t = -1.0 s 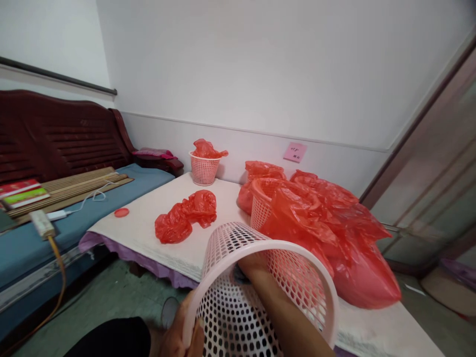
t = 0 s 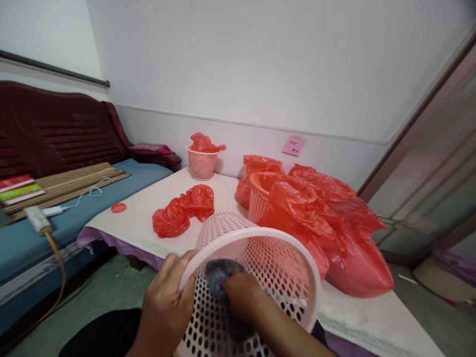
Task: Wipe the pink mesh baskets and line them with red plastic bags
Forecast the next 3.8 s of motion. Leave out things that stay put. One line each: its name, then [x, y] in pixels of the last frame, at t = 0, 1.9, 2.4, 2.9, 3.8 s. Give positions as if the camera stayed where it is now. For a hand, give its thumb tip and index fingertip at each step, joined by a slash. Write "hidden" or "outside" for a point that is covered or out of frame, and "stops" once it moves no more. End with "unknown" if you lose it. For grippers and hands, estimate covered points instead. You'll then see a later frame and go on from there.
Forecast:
pink mesh basket: [245, 283] [239, 274] [212, 264] [191, 256] [238, 260]
gray speckled cloth: [225, 288] [213, 285] [209, 289] [222, 288] [253, 267]
left hand: [192, 268]/[201, 252] [187, 284]/[185, 272] unknown
right hand: [234, 301]/[229, 291] [221, 295]/[209, 290] [199, 314]/[204, 314] [203, 318]/[211, 316] [260, 249]/[254, 241]

